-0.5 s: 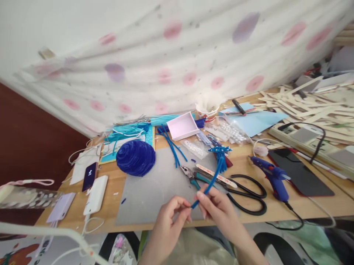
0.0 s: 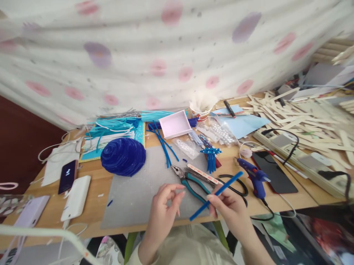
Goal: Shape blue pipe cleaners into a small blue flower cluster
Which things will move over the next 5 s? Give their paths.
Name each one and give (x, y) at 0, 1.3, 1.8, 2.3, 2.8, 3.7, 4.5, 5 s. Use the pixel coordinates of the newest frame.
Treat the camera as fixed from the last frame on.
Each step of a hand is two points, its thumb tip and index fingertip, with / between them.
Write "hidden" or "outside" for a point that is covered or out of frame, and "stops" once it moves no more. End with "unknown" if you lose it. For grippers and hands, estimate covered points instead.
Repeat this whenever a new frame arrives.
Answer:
short blue pipe cleaner: (216, 196) (182, 183) (172, 178) (143, 163) (160, 149) (97, 133) (54, 143) outside
long blue pipe cleaner: (164, 148) (164, 148) (164, 148) (164, 148) (163, 158) (108, 130) (81, 141) (37, 148)
left hand: (179, 190)/(180, 190) (156, 191)/(159, 205) (160, 187)/(164, 198) (139, 167)/(150, 176) (161, 149)/(165, 156) (111, 136)/(119, 143) (86, 150)/(93, 154) (54, 169)/(57, 178)
right hand: (210, 192)/(214, 205) (164, 170)/(174, 192) (154, 173)/(164, 191) (171, 164)/(170, 169) (166, 178)/(170, 183) (151, 176)/(157, 161) (170, 211)/(176, 190) (107, 227)/(116, 197)

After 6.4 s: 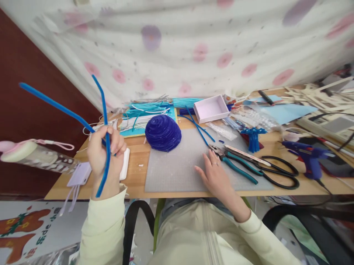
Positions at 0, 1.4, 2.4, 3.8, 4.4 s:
short blue pipe cleaner: (60, 107) (135, 125) (172, 135) (189, 145) (190, 147)
long blue pipe cleaner: (107, 134) (147, 142) (185, 157) (197, 159) (204, 162)
left hand: (111, 122)/(112, 134) (150, 134)/(151, 138) (186, 143)/(183, 153) (200, 154)/(199, 165) (205, 154)/(206, 166)
right hand: (197, 164)/(205, 153) (137, 240)/(133, 244) (216, 149)/(212, 159) (206, 155)/(203, 161) (215, 157)/(212, 163)

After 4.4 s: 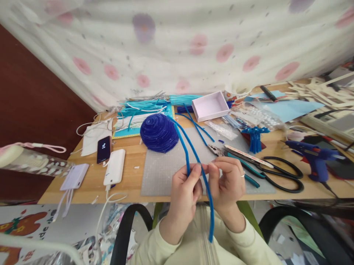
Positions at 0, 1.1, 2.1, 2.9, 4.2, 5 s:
short blue pipe cleaner: (185, 151) (187, 153) (196, 180) (200, 173) (163, 151) (171, 146)
long blue pipe cleaner: (201, 168) (204, 174) (185, 151) (189, 156) (183, 174) (182, 168)
left hand: (202, 161)/(203, 172) (202, 165)/(199, 176) (202, 179)/(213, 181) (200, 177)/(209, 186) (184, 163)/(188, 166) (183, 163)/(185, 170)
right hand: (213, 163)/(210, 169) (205, 167)/(201, 168) (214, 178)/(209, 186) (214, 179)/(205, 182) (218, 166)/(221, 187) (201, 172)/(205, 197)

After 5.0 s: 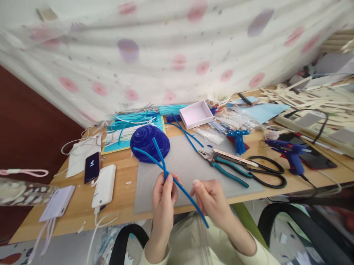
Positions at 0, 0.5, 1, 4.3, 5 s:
short blue pipe cleaner: (160, 157) (157, 140) (108, 110) hidden (149, 142)
long blue pipe cleaner: (173, 178) (177, 173) (215, 148) hidden (155, 134)
long blue pipe cleaner: (186, 136) (186, 136) (186, 136) hidden (149, 148)
left hand: (173, 172)/(177, 180) (168, 147)/(170, 160) (134, 113)/(142, 132) unknown
right hand: (191, 179)/(198, 205) (186, 195)/(199, 210) (222, 155)/(228, 177) (197, 134)/(198, 146) (182, 155)/(185, 158)

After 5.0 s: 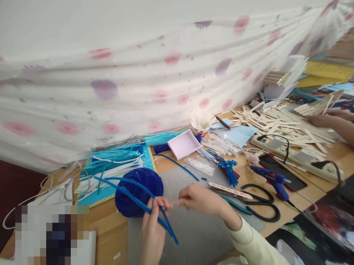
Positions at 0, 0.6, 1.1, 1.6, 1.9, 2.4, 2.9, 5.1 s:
short blue pipe cleaner: (141, 205) (156, 191) (162, 195) (138, 212) (113, 227) (119, 233) (142, 219) hidden
long blue pipe cleaner: (147, 190) (161, 196) (166, 195) (143, 207) (122, 223) (121, 226) (147, 220) (151, 207)
long blue pipe cleaner: (139, 202) (156, 193) (162, 189) (142, 196) (119, 211) (115, 220) (168, 187) (155, 205)
long curved blue pipe cleaner: (178, 163) (171, 166) (175, 167) (192, 182) (180, 198) (160, 194) (156, 192) (160, 203)
left hand: (159, 200)/(163, 207) (173, 198)/(177, 202) (180, 198)/(183, 212) (159, 221)/(157, 240) (139, 236)/(137, 255) (142, 234)/(142, 250) (159, 220)/(166, 213) (160, 198)/(164, 208)
right hand: (179, 203)/(182, 203) (179, 180)/(182, 182) (174, 192)/(173, 202) (198, 168)/(196, 170) (207, 162)/(206, 164) (230, 151)/(230, 171) (165, 208)/(174, 222) (321, 204)/(306, 198)

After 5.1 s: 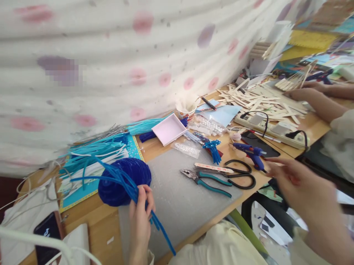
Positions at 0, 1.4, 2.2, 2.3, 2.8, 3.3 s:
long blue pipe cleaner: (134, 195) (153, 161) (116, 177) (106, 180) (104, 179) outside
long blue pipe cleaner: (133, 193) (153, 161) (117, 177) (108, 180) (107, 178) outside
long curved blue pipe cleaner: (136, 191) (154, 159) (125, 175) (116, 173) (117, 172) outside
left hand: (142, 186)/(149, 193) (161, 162)/(152, 155) (131, 174)/(125, 170) (124, 178)/(119, 175) (121, 179)/(119, 175) (19, 235)/(31, 221)
right hand: (288, 169)/(277, 165) (208, 187)/(208, 184) (165, 170)/(174, 154) (164, 173)/(171, 157) (159, 176)/(164, 160) (162, 191)/(155, 186)

